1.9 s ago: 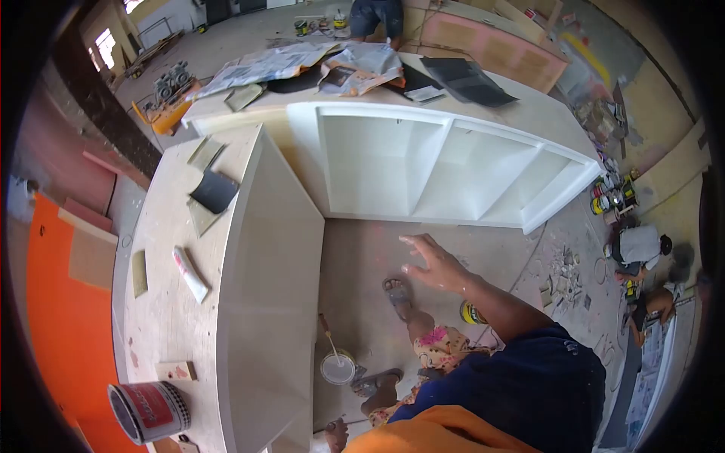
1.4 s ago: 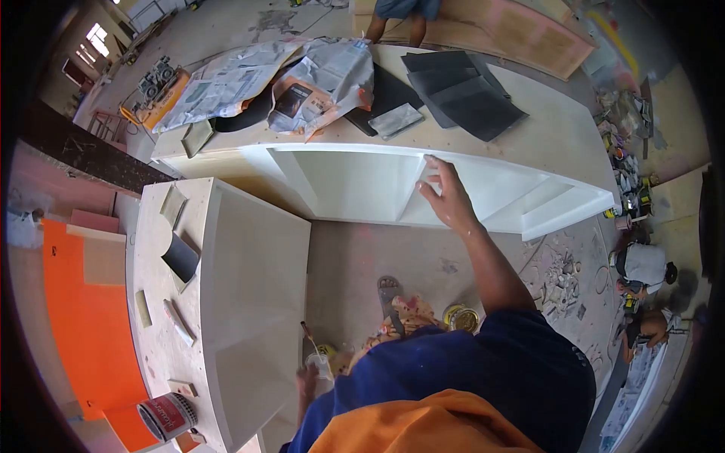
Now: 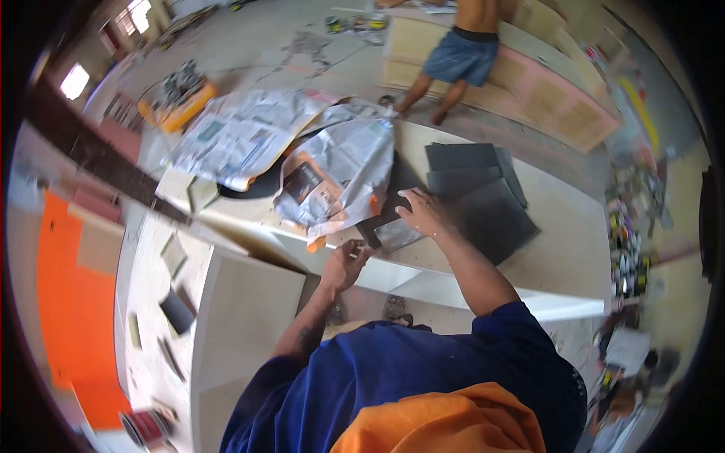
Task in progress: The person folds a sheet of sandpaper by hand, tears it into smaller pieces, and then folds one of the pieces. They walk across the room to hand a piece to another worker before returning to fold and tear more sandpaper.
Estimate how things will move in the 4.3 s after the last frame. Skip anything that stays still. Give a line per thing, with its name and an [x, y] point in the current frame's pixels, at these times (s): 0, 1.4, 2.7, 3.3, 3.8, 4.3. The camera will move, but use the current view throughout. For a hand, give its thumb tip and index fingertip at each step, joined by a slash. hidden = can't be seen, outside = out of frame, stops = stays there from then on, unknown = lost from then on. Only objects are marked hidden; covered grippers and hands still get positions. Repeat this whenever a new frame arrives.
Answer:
black sandpaper sheet with yellow backing: [256, 186] [256, 186] [256, 186] [237, 180] stops
left hand: [367, 251]/[362, 247] [220, 192]/[218, 186] [218, 193]/[221, 192] [221, 191]/[227, 191] [220, 188]/[226, 190] [215, 194]/[221, 196]
right hand: [400, 209]/[404, 193] [309, 202]/[307, 175] [230, 206]/[226, 189] [228, 184]/[231, 190] [226, 183]/[228, 189] [224, 178]/[228, 184]

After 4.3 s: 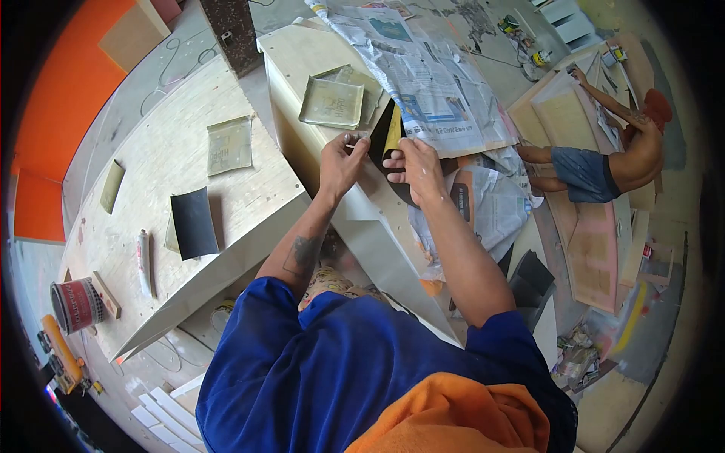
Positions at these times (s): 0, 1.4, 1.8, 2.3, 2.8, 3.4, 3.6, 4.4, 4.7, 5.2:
black sandpaper sheet with yellow backing: [392, 134] [403, 145] [461, 137] [466, 163] [332, 402] outside outside outside outside outside
left hand: [367, 139]/[364, 140] [401, 164]/[403, 151] [358, 170]/[351, 154] [319, 313]/[304, 299] outside/[325, 450] outside outside outside outside outside
right hand: [399, 139]/[393, 145] [416, 164]/[414, 144] [515, 161]/[511, 147] [587, 265]/[588, 233] outside outside outside outside outside outside

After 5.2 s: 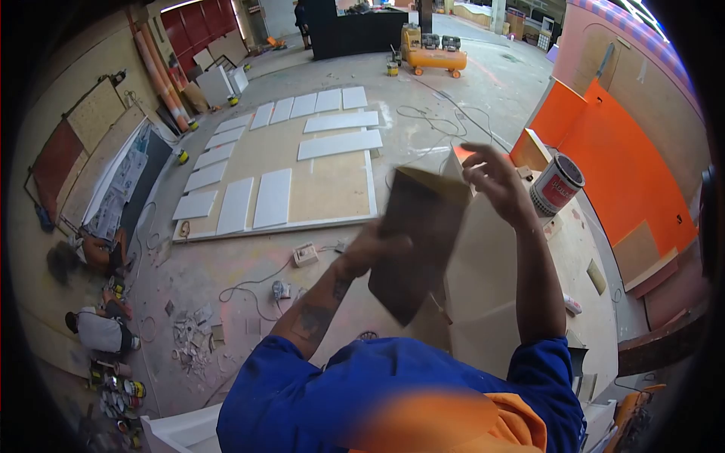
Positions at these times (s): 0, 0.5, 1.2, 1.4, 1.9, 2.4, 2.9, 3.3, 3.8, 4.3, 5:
black sandpaper sheet with yellow backing: [419, 241] [376, 208] [362, 229] [368, 223] [381, 231] [385, 238] [405, 254] stops
left hand: [408, 245]/[415, 222] [368, 209]/[370, 197] [338, 201]/[339, 203] [332, 196]/[334, 195] [347, 205]/[342, 194] [346, 216]/[341, 208] [402, 251]/[399, 240] [404, 243]/[400, 242] stops
right hand: [465, 173]/[461, 150] [401, 203]/[406, 208] [403, 223]/[399, 214] [421, 206]/[414, 194] [435, 211]/[427, 201] [439, 214]/[433, 207] [432, 225]/[424, 222] [445, 229]/[436, 210] [442, 215]/[441, 212] stops

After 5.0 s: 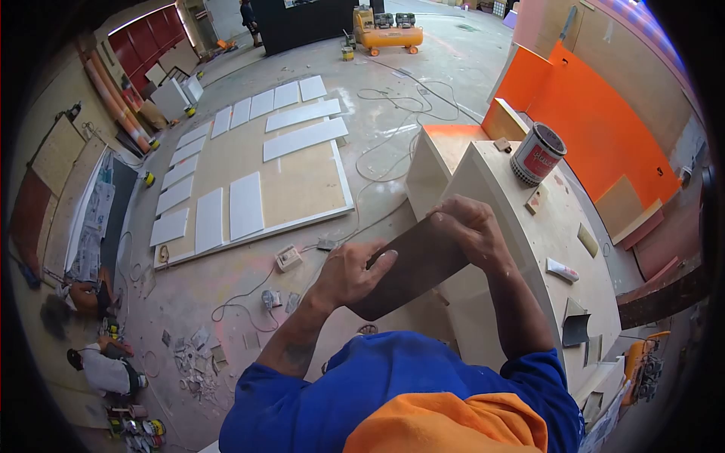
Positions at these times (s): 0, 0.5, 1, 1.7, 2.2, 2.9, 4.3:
black sandpaper sheet with yellow backing: [408, 267] [420, 267] [417, 271] [415, 251] [427, 244] [435, 268] [431, 264]
left hand: [396, 254]/[389, 251] [405, 248]/[393, 253] [403, 248]/[384, 259] [394, 229]/[379, 243] [394, 228]/[383, 248] [410, 252]/[400, 257] [406, 265]/[383, 271]
right hand: [437, 218]/[434, 218] [453, 206]/[448, 209] [448, 210]/[445, 212] [475, 192]/[462, 193] [451, 244]/[445, 247] [459, 228]/[456, 224] [464, 211]/[459, 209]

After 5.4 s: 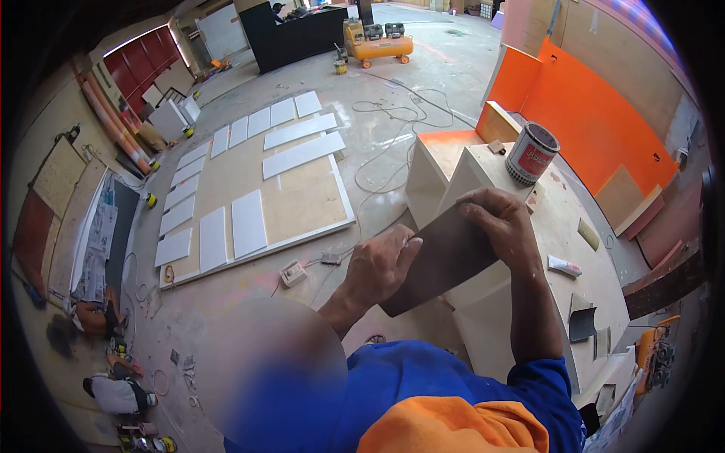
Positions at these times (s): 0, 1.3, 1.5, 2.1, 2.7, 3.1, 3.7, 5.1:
black sandpaper sheet with yellow backing: [439, 258] [414, 227] [416, 231] [411, 232] [361, 229] [294, 224] [250, 225] [344, 302]
left hand: [418, 242]/[409, 242] [383, 210]/[378, 228] [382, 214]/[381, 229] [380, 216]/[373, 235] [323, 223]/[325, 242] [257, 226]/[262, 248] [221, 228]/[226, 247] [354, 322]/[350, 320]
right hand: [467, 209]/[462, 206] [436, 233]/[428, 237] [439, 234]/[428, 239] [431, 259]/[430, 274] [387, 270]/[403, 286] [331, 267]/[358, 276] [283, 265]/[311, 277] [378, 285]/[385, 287]

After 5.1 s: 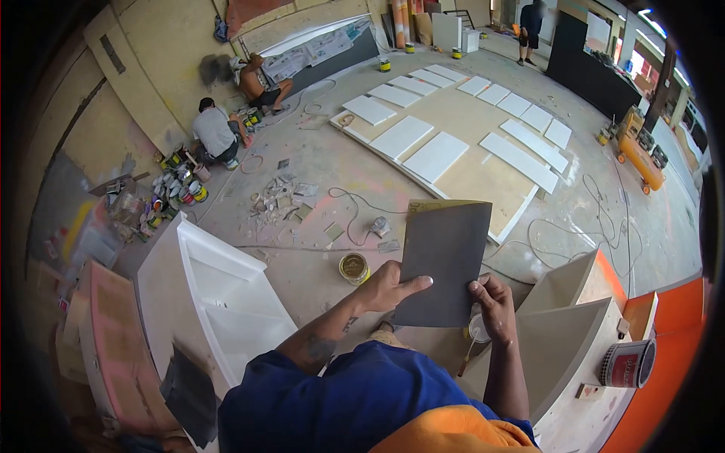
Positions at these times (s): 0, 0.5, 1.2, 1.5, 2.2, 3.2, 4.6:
black sandpaper sheet with yellow backing: [443, 263] [468, 279] [450, 233] [439, 191] [457, 194] [455, 178] [468, 221]
left hand: [432, 279]/[429, 277] [454, 296]/[450, 292] [436, 247]/[436, 248] [422, 184]/[428, 190] [465, 164]/[448, 168] [457, 148]/[437, 150] [474, 186]/[480, 187]
right hand: [471, 284]/[472, 292] [502, 293]/[502, 299] [484, 237]/[481, 249] [469, 201]/[465, 212] [488, 194]/[487, 192] [486, 174]/[487, 190] [521, 216]/[521, 226]

